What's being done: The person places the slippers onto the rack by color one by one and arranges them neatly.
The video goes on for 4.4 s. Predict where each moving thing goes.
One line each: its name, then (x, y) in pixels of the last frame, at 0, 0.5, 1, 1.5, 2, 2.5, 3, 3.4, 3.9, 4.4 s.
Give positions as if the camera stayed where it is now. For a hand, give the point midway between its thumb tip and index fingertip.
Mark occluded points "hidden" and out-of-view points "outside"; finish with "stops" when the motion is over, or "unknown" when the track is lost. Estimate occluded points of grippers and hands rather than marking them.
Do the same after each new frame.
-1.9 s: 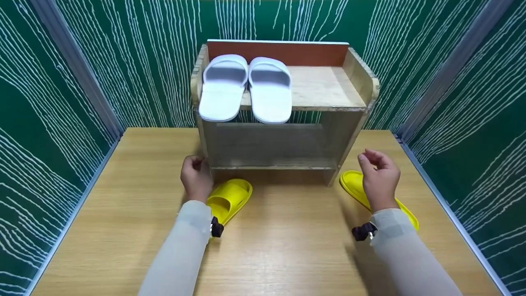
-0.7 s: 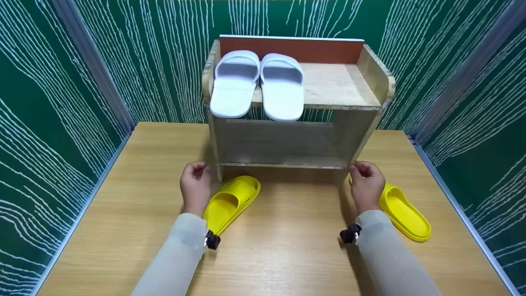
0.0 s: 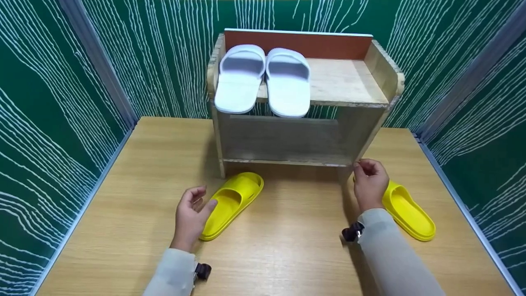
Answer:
yellow slipper: (231, 205) (231, 205) (230, 204) (230, 203) (231, 202) (231, 202) (233, 202) (237, 204) (242, 196) (244, 183)
left hand: (221, 192) (222, 200) (226, 205) (226, 210) (227, 213) (227, 213) (228, 211) (231, 211) (235, 205) (238, 194)

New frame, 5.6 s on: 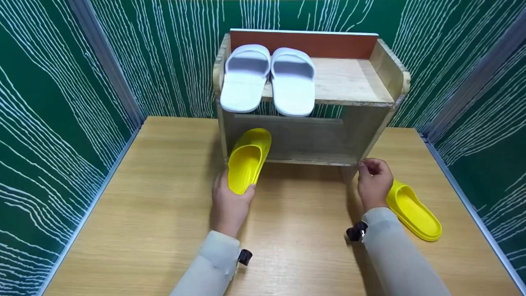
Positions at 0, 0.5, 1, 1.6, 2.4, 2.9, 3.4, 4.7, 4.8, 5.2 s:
yellow slipper: (248, 161) (246, 157) (246, 153) (246, 151) (246, 155) (246, 155) (247, 149) (247, 142) stops
left hand: (254, 175) (254, 170) (255, 165) (256, 163) (252, 176) (253, 179) (254, 171) (257, 162) (257, 163) (240, 160)

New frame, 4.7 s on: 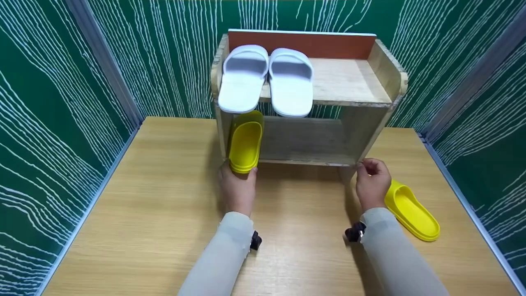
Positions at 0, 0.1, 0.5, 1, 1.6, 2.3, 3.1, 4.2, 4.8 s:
left hand: (255, 162) (255, 163) (238, 161) (228, 156) (231, 152) stops
right hand: (371, 160) (371, 160) (370, 160) (371, 160) (370, 162) (381, 169) (414, 183) (428, 207) (428, 214)

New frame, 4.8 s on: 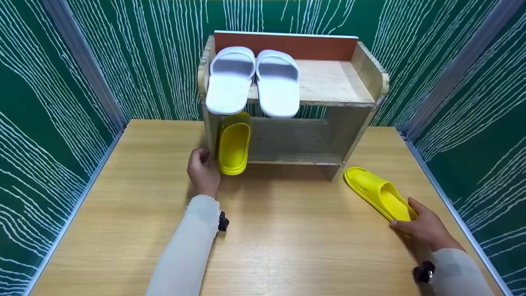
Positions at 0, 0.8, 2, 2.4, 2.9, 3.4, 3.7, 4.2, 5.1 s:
yellow slipper: (381, 197) (385, 198) (370, 192) (359, 186) (340, 180) (329, 172) (323, 171) (309, 168) (289, 164)
right hand: (411, 208) (418, 205) (407, 195) (396, 189) (377, 184) (365, 179) (357, 180) (341, 178) (315, 174)

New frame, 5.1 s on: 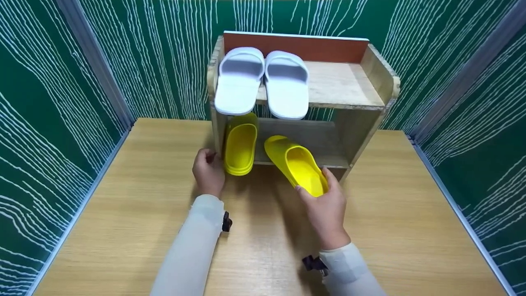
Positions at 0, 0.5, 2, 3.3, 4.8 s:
yellow slipper: (297, 166) (290, 163) (284, 157) (278, 150) (274, 144)
right hand: (322, 176) (313, 174) (307, 173) (297, 175) (289, 169)

